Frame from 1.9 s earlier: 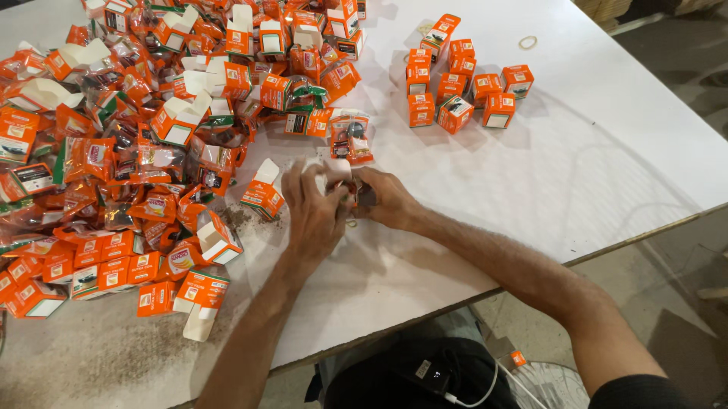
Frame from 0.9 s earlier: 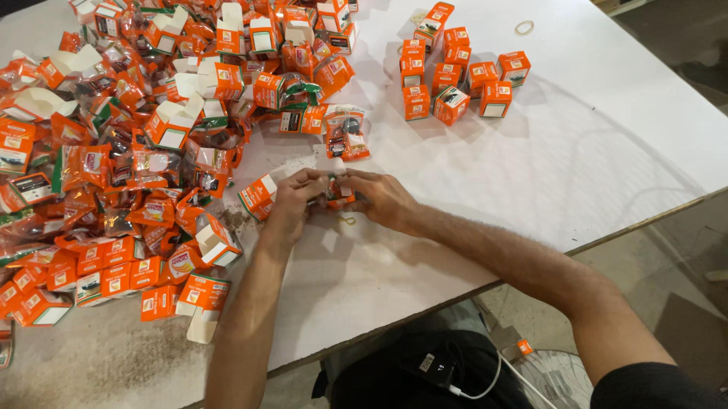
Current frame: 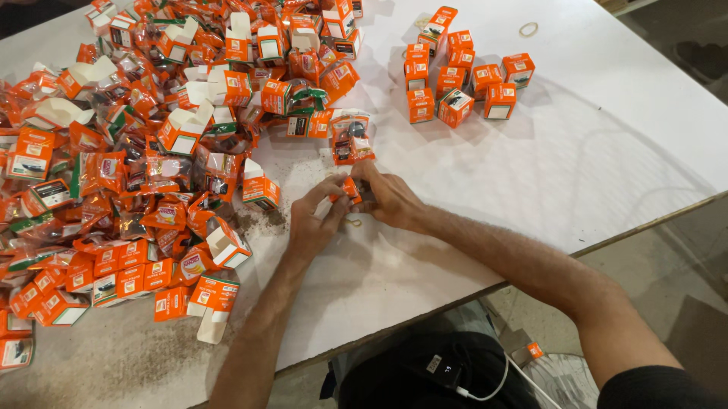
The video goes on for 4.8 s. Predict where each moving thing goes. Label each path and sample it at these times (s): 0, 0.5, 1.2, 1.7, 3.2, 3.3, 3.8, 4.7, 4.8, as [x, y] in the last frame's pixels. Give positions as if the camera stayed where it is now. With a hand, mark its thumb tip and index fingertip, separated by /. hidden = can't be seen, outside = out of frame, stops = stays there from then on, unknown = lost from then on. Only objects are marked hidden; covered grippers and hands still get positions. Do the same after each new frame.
small orange carton: [350, 191] [344, 192] [412, 114] stops
small orange carton: [260, 189] [260, 189] [378, 137] [358, 169] [337, 198] [339, 198] [342, 193] [386, 130] [375, 141]
small orange carton: hidden hidden hidden hidden hidden hidden [314, 148] [342, 144] [362, 158]
orange and clear plastic packet: [351, 137] [351, 137] [357, 140] [307, 170] [333, 189] hidden hidden hidden hidden
left hand: [345, 199]/[345, 191] [343, 209]/[344, 194] [350, 153]/[349, 126] [319, 177]/[309, 162] [319, 186]/[327, 187] [332, 185]/[334, 183] [341, 203]/[337, 189] [351, 159]/[325, 129] [360, 187]/[341, 148]
right hand: [351, 210]/[358, 177] [361, 199]/[354, 184] [373, 161]/[389, 124] [359, 191]/[362, 157] [356, 208]/[339, 184] [356, 208]/[342, 184] [347, 208]/[352, 180] [358, 175]/[371, 131] [357, 184]/[368, 143]

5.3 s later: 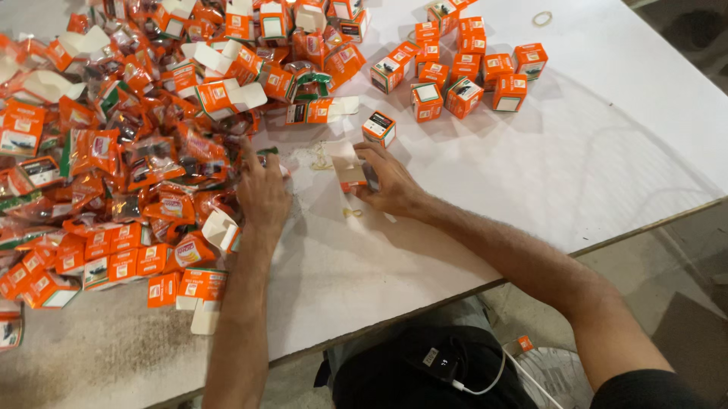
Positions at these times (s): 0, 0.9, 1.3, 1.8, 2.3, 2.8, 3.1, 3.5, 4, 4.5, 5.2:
small orange carton: [427, 101] [427, 101] [427, 101] [427, 101] [427, 101] [427, 101] [427, 101] [427, 101] [439, 59] stops
small orange carton: [354, 175] [353, 178] [352, 175] [348, 179] [346, 182] [358, 180] [353, 180] [357, 182] [402, 146] [461, 99] [461, 99]
small orange carton: hidden hidden hidden hidden hidden [384, 97] [384, 97] [384, 97] [384, 97] [365, 142] [347, 180]
orange and clear plastic packet: [268, 162] [344, 174] [343, 173] [342, 172] [343, 175] hidden hidden hidden hidden hidden hidden
left hand: [282, 174]/[271, 154] [344, 169]/[323, 141] [347, 159]/[337, 141] [341, 170]/[335, 158] [327, 171]/[334, 167] [350, 190]/[349, 169] [348, 187]/[345, 178] [336, 188]/[338, 174] [395, 107]/[381, 74] [252, 162]/[246, 142] [327, 197]/[318, 183]
right hand: [355, 193]/[355, 154] [350, 202]/[348, 166] [351, 203]/[350, 163] [350, 201]/[349, 162] [352, 197]/[346, 175] [350, 198]/[360, 163] [351, 199]/[358, 158] [350, 194]/[343, 150] [421, 119]/[434, 72] [368, 164]/[379, 113] [356, 203]/[352, 165]

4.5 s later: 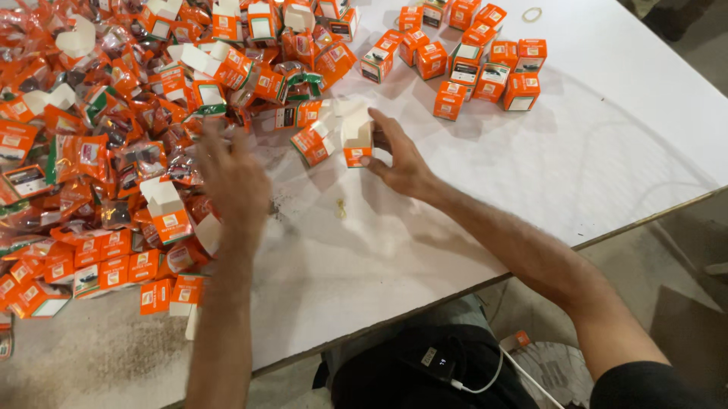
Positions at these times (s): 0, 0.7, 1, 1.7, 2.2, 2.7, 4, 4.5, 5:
small orange carton: [357, 142] [341, 180] [349, 186] [346, 184] [333, 190] [338, 187] [449, 101] stops
small orange carton: [313, 143] [313, 143] [313, 143] [313, 143] [313, 143] [313, 143] [356, 152] [348, 163] [346, 166]
orange and clear plastic packet: hidden [315, 184] [336, 176] [338, 178] [329, 182] hidden hidden hidden hidden
left hand: [244, 165]/[238, 144] [321, 198]/[311, 184] [339, 189]/[337, 164] [335, 176]/[311, 152] [315, 180]/[325, 174] [336, 197]/[335, 176] [274, 151]/[264, 134] [272, 177]/[258, 155] [253, 188]/[247, 168]
right hand: [362, 164]/[371, 112] [350, 203]/[346, 165] [347, 204]/[341, 167] [348, 201]/[343, 156] [350, 201]/[335, 179] [341, 199]/[346, 166] [355, 174]/[360, 126] [349, 186]/[351, 136] [349, 192]/[349, 146]

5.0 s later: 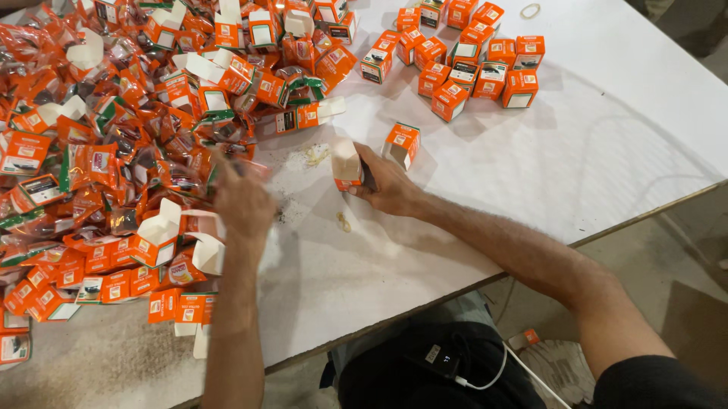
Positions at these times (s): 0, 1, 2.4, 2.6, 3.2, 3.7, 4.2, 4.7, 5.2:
small orange carton: [347, 168] [347, 184] [339, 186] [345, 189] [387, 107] [402, 82] stops
small orange carton: hidden hidden [262, 187] [262, 187] [287, 186] [349, 170] [346, 174] [355, 191] [345, 190]
orange and clear plastic packet: [246, 170] [340, 182] hidden hidden hidden hidden hidden hidden hidden
orange and clear plastic packet: hidden hidden hidden hidden hidden [212, 167] [323, 189] [344, 186] [340, 184]
left hand: [258, 192]/[252, 172] [338, 183]/[332, 171] [338, 194]/[337, 185] [340, 199]/[338, 193] [296, 200]/[292, 169] [249, 192]/[223, 167] [312, 211]/[317, 191] [343, 195]/[341, 170] [335, 185]/[316, 165]
right hand: [352, 193]/[351, 148] [346, 206]/[343, 167] [348, 203]/[344, 164] [347, 204]/[340, 174] [363, 174]/[353, 135] [346, 188]/[352, 153] [348, 198]/[348, 163] [349, 211]/[345, 179] [344, 212]/[340, 178]

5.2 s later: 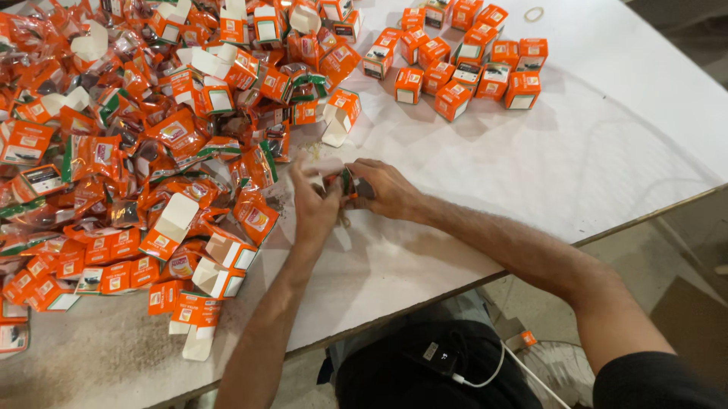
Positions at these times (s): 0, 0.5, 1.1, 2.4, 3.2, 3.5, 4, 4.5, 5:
small orange carton: [347, 187] [341, 191] [345, 186] [421, 97] stops
small orange carton: [341, 112] [341, 112] [341, 112] [370, 118] [342, 177] [352, 185] [349, 185] [331, 187] [335, 189]
orange and clear plastic packet: [256, 216] [256, 216] [256, 216] [256, 216] [304, 201] [338, 183] [341, 182] hidden hidden
left hand: [337, 182]/[318, 162] [323, 187]/[334, 181] [344, 204]/[342, 181] [373, 139]/[372, 112] [308, 205]/[308, 192] [335, 190]/[329, 172] [341, 181]/[338, 170] [327, 184]/[316, 175] [320, 181]/[321, 173]
right hand: [345, 209]/[342, 175] [350, 205]/[340, 181] [345, 203]/[350, 167] [376, 147]/[388, 96] [350, 198]/[344, 164] [350, 204]/[343, 173] [348, 207]/[343, 171] [359, 198]/[333, 174] [357, 201]/[334, 179]

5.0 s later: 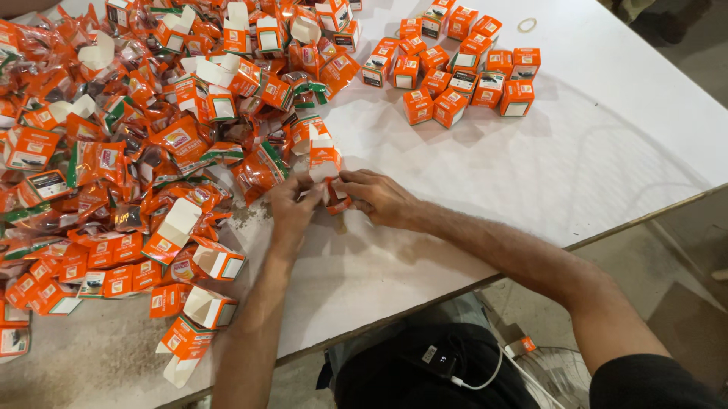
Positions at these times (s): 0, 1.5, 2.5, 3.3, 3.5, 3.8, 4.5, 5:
small orange carton: [334, 194] [389, 87] stops
small orange carton: [324, 159] [345, 175] [356, 183] [344, 187] [338, 187] [333, 186] [342, 182] [348, 182]
orange and clear plastic packet: [259, 172] [259, 172] [343, 182] [339, 177] [337, 177] [337, 176] hidden hidden
left hand: [319, 186]/[320, 179] [347, 179]/[345, 160] [347, 191]/[342, 172] [343, 178]/[314, 160] [342, 174]/[329, 144] [320, 181]/[334, 170] [344, 185]/[342, 167] [342, 191]/[342, 179]
right hand: [356, 206]/[334, 185] [352, 196]/[340, 146] [356, 201]/[348, 170] [352, 202]/[347, 160] [352, 203]/[346, 163] [357, 198]/[343, 171] [355, 197]/[359, 169] [351, 199]/[356, 170]

